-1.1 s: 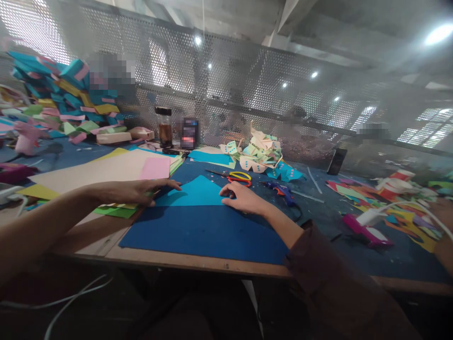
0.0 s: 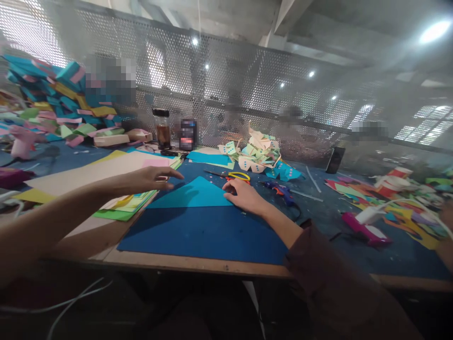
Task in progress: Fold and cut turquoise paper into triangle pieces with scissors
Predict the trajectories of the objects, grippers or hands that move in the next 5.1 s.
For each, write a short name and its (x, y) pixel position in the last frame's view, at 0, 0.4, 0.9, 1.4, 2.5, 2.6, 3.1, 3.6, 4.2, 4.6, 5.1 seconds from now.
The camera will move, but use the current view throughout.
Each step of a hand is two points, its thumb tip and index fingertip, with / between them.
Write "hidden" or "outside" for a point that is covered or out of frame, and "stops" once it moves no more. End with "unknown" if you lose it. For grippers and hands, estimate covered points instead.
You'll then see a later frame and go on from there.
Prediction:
left hand: (176, 186)/(183, 179) (199, 195)/(199, 177) (201, 197)/(200, 174) (196, 188)/(201, 177) (197, 182)/(198, 181) (197, 182)/(199, 181) (199, 180)/(200, 181) (200, 178)/(188, 189) (202, 184)/(200, 192) (203, 186)/(199, 192) (205, 188)/(201, 192)
right hand: (225, 195)/(223, 191) (226, 190)/(223, 187) (226, 189)/(224, 186) (224, 191)/(221, 186) (221, 192)/(218, 185) (222, 192)/(219, 185) (219, 190)/(217, 189) (217, 188)/(218, 191) (211, 190)/(213, 192) stops

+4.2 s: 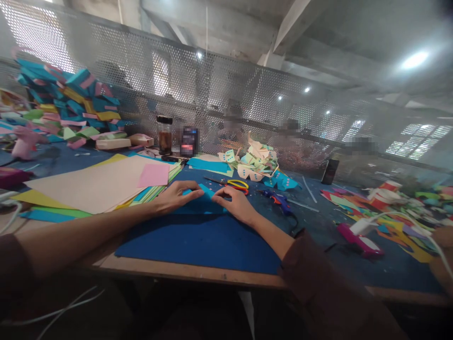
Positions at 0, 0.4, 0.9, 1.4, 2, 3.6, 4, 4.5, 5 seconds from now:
red and yellow scissors: (231, 184) (231, 184) (231, 184) (231, 184) (231, 184) (231, 184) (230, 186) (230, 186) (235, 171)
left hand: (204, 191)/(200, 198) (204, 192)/(200, 198) (206, 195)/(202, 198) (204, 201)/(199, 199) (203, 193)/(200, 194) (200, 191)/(198, 186) (199, 197)/(196, 191) (198, 196)/(199, 185) (194, 193)/(202, 178)

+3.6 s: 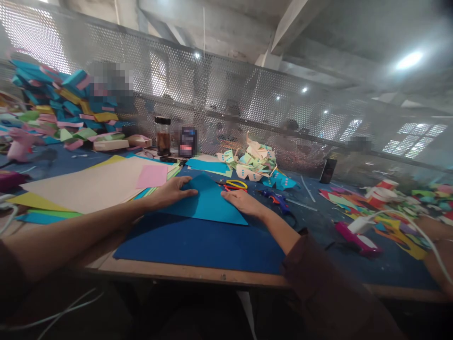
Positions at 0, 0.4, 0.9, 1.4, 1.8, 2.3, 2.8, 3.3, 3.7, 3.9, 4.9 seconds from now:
folded turquoise paper triangle: (204, 201) (204, 203) (203, 204) (203, 204) (201, 207) (197, 209) stops
red and yellow scissors: (229, 186) (229, 186) (229, 186) (234, 171) (211, 178) (197, 185) stops
left hand: (199, 192)/(196, 186) (197, 197)/(195, 192) (197, 197)/(198, 186) (193, 193)/(200, 179) (195, 194)/(200, 193) stops

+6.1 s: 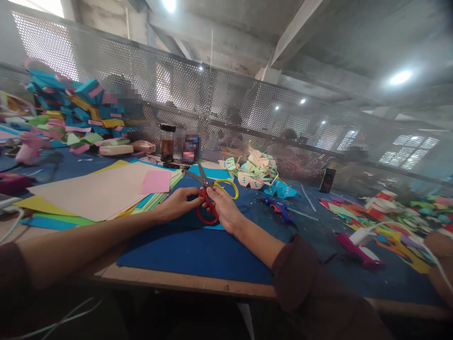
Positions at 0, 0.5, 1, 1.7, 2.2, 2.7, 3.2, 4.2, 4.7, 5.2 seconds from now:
folded turquoise paper triangle: (202, 215) (208, 209) (210, 208) (210, 207) (214, 214) (218, 215) stops
red and yellow scissors: (208, 191) (243, 182) (265, 205) (268, 220) (268, 225) (268, 228) (269, 229) (266, 228) (265, 230) (262, 231)
left hand: (207, 198)/(207, 203) (203, 201)/(207, 188) (202, 199)/(202, 190) (200, 199)/(199, 191) (209, 214)/(220, 204) (211, 222)/(223, 214) stops
right hand: (206, 187)/(203, 191) (237, 172)/(234, 181) (259, 205)/(270, 214) (263, 220)/(275, 229) (263, 224)/(275, 234) (262, 226)/(275, 236) (265, 228)/(276, 238) (261, 227)/(273, 237) (261, 230)/(273, 238) (256, 229)/(267, 239)

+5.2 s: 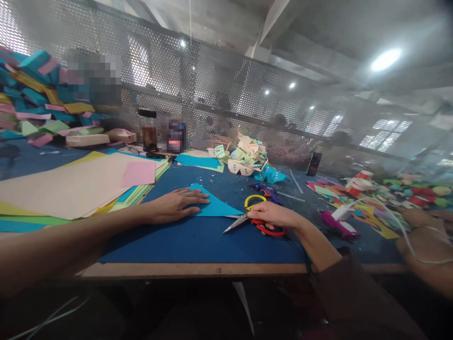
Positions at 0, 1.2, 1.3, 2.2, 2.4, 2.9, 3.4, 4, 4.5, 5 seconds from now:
folded turquoise paper triangle: (208, 205) (201, 204) (201, 204) (199, 204) (199, 204) (198, 204) (196, 204) (195, 203) stops
red and yellow scissors: (251, 215) (239, 215) (239, 214) (231, 217) (226, 215) (227, 217) (219, 216) (213, 217) (213, 218) (208, 219)
left hand: (202, 212)/(211, 203) (193, 204)/(202, 197) stops
right hand: (246, 215)/(257, 223) (234, 214)/(248, 219) (233, 214)/(247, 220) (226, 215)/(240, 223) (221, 214)/(236, 223) (222, 216)/(235, 224) (214, 214)/(227, 225) (207, 214)/(221, 225) (207, 214)/(220, 226) (202, 215)/(216, 226)

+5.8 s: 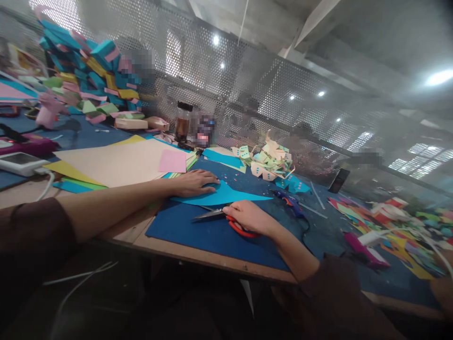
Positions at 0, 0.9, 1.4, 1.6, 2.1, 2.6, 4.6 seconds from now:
red and yellow scissors: (228, 213) (220, 212) (217, 213) (212, 211) (209, 210) (209, 210) (236, 160)
right hand: (223, 208)/(235, 222) (216, 207)/(229, 221) (212, 207)/(225, 220) (209, 206)/(222, 220) (207, 205)/(218, 219) (205, 206)/(217, 219) (233, 155)/(235, 164)

